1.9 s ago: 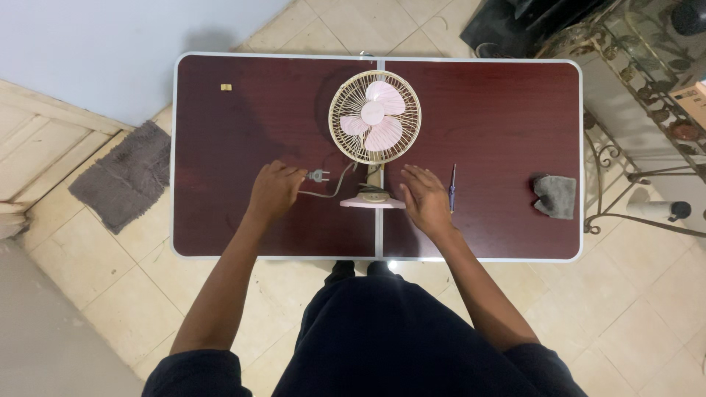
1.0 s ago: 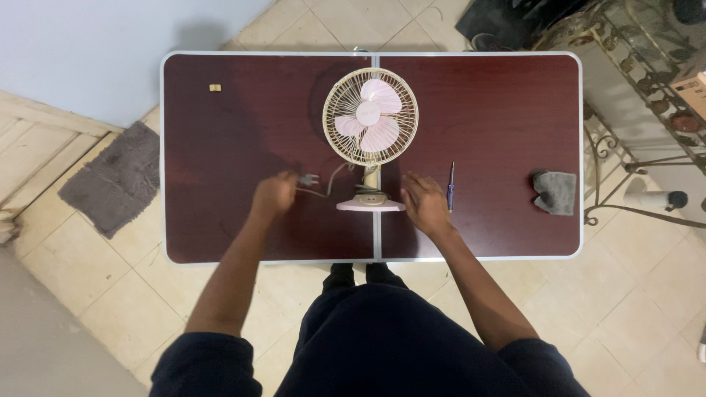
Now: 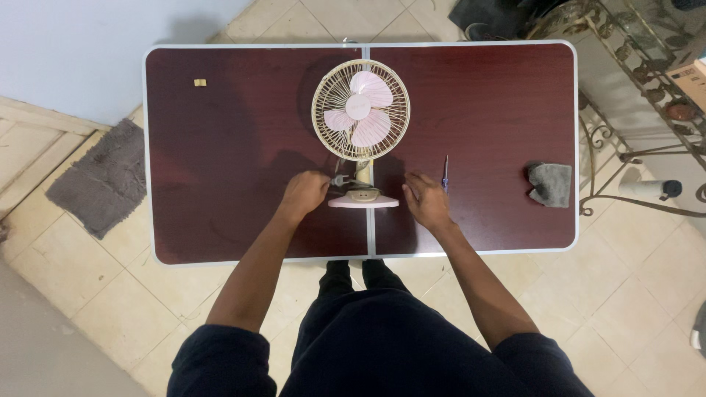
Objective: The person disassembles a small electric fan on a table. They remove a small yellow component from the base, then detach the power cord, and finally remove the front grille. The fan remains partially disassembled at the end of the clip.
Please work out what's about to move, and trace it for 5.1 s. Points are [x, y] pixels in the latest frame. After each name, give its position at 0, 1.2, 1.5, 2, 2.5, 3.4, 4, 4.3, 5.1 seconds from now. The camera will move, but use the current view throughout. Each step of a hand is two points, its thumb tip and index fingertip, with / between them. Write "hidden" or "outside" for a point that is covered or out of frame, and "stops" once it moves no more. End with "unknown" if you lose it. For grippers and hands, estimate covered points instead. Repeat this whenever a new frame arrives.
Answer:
grey power cord with plug: [341, 180] [357, 179] [370, 175] [370, 174] [371, 172] [379, 170] [404, 170] [412, 171] [424, 176]
left hand: [327, 185]/[327, 184] [353, 170]/[356, 164] [354, 170]/[358, 163] [353, 170]/[356, 163] [352, 168]/[353, 167] [348, 168]/[349, 160] [340, 174]/[339, 167] [341, 176]/[341, 167] [370, 199]/[366, 179]
right hand: [405, 186]/[407, 175] [393, 174]/[390, 164] [387, 174]/[385, 162] [381, 175]/[379, 163] [380, 178]/[379, 168] [388, 169]/[386, 166] [432, 175]/[431, 171] [442, 176]/[444, 171] [477, 178]/[476, 181]

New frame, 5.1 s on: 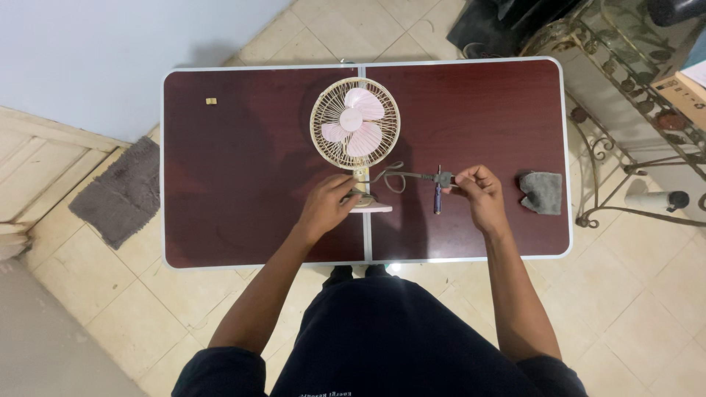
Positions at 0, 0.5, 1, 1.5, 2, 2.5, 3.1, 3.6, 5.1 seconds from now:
grey power cord with plug: [410, 175] [423, 182] [415, 181] [364, 175] [333, 181] [330, 180] [345, 174] [350, 177] [374, 177]
left hand: [359, 196]/[356, 178] [414, 191]/[415, 175] [406, 193]/[411, 179] [352, 181]/[356, 169] [324, 183]/[328, 175] [316, 182]/[319, 174] [336, 172]/[337, 172] [349, 173]/[348, 171] [341, 169]/[345, 163]
right hand: [460, 176]/[459, 179] [456, 177]/[457, 179] [440, 173]/[441, 174] [414, 174]/[412, 165] [412, 177]/[410, 168] [416, 181]/[415, 176] [417, 183]/[415, 179] [403, 181]/[401, 176] [383, 176]/[383, 168]

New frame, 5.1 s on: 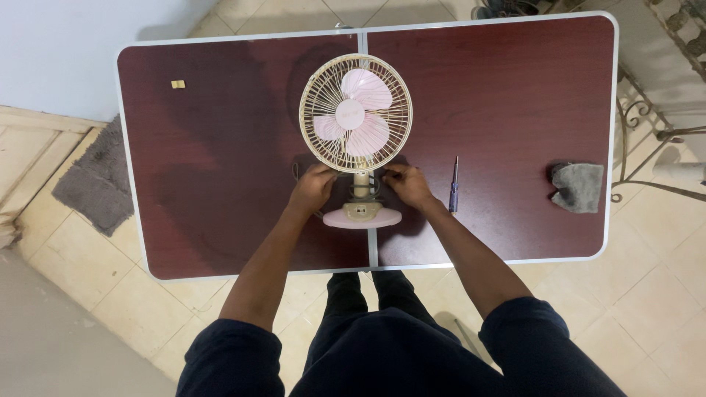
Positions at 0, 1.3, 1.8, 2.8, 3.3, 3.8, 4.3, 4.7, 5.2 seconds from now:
grey power cord with plug: [374, 183] [400, 178] [379, 183] [409, 181] [424, 188] [418, 182] stops
blue screwdriver: [455, 186] [455, 186] [455, 186] [455, 186] [463, 192] [462, 198] [456, 193] [444, 196] [442, 201]
left hand: [334, 178]/[339, 170] [330, 187]/[325, 175] [334, 186]/[336, 177] [323, 195]/[323, 184] [323, 208]/[322, 195] [335, 216]/[331, 202] [335, 213]/[333, 200] [339, 214]/[334, 199] [336, 222]/[332, 203]
right hand: [385, 179]/[384, 168] [420, 182]/[420, 174] [379, 179]/[384, 169] [416, 198]/[420, 199] [423, 204]/[431, 204] [433, 216]/[438, 213] [457, 203]/[462, 189] [443, 210]/[448, 201] [433, 200]/[442, 192]

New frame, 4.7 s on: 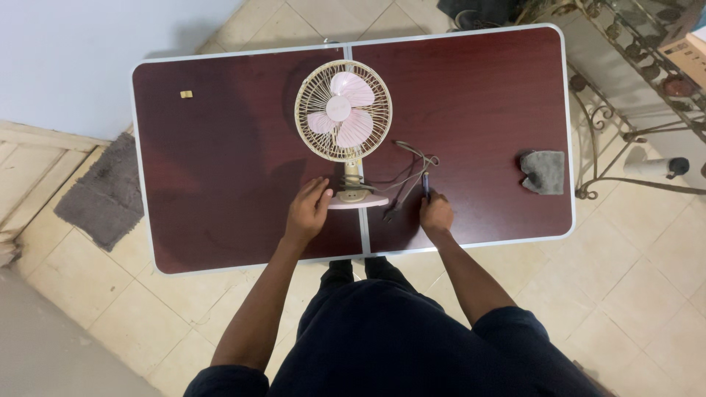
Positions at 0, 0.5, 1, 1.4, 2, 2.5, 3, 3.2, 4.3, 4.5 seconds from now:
small pink and cream electric fan: [346, 130] [346, 130] [346, 130] [346, 130] [338, 123] [341, 115] [346, 119] [347, 118] [342, 124] [341, 123]
left hand: [329, 192]/[325, 181] [327, 196]/[323, 183] [320, 195]/[316, 180] [289, 324]/[310, 265] [254, 187]/[281, 67] [330, 96]/[303, 68] [329, 109]/[293, 78] [331, 103]/[301, 71] [327, 100]/[295, 76] [325, 94]/[292, 74]
right hand: [424, 199]/[428, 191] [412, 183]/[419, 176] [391, 178]/[400, 165] [379, 155]/[387, 141] [363, 97]/[370, 83] [366, 69]/[370, 58] [375, 70]/[377, 58] [380, 73]/[378, 60] [369, 70]/[369, 64] [362, 62]/[364, 54]

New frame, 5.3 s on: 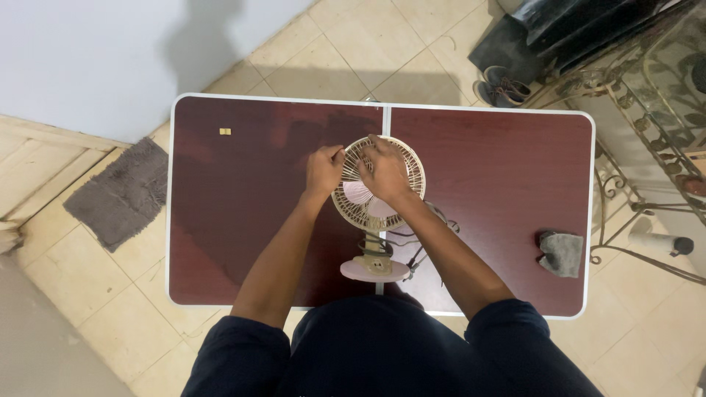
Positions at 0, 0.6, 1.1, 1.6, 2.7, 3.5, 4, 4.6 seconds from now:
left hand: [343, 149]/[343, 144] [343, 151]/[343, 151] [344, 148]/[344, 147] [344, 150]/[345, 150] [399, 188]/[394, 166] [415, 184]/[405, 178] [411, 170]/[403, 174] [415, 174]/[407, 170]
right hand: [362, 164]/[364, 154] [354, 163]/[361, 152] [358, 161]/[363, 150] [355, 164]/[363, 160] [413, 162]/[410, 160] [423, 159]/[422, 162] stops

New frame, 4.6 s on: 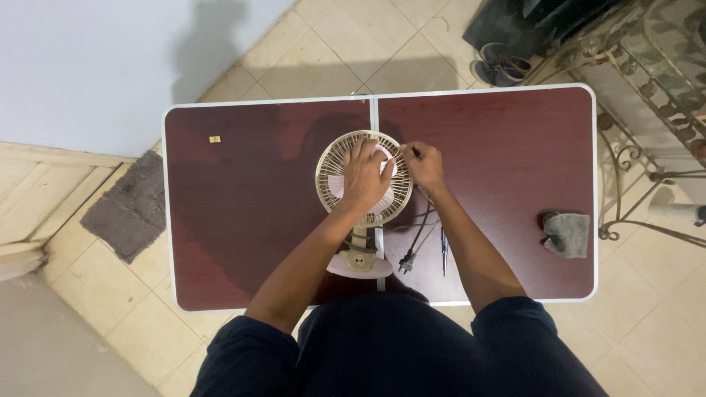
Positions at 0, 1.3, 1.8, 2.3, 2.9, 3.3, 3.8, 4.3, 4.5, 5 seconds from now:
left hand: [392, 162]/[385, 158] [359, 172]/[335, 146] [326, 152]/[326, 142] [325, 148]/[326, 145] [326, 148]/[325, 148] [324, 148]/[328, 149] [323, 156]/[324, 152] [352, 212]/[325, 177] [357, 231]/[326, 178] [350, 236]/[324, 180]
right hand: [404, 146]/[403, 149] [394, 161]/[389, 156] [370, 158]/[379, 155] [337, 164]/[346, 151] [338, 163]/[347, 157] [339, 166]/[346, 161] [340, 169]/[352, 156] [377, 196]/[397, 174] [373, 212]/[399, 179] [373, 231]/[398, 182]

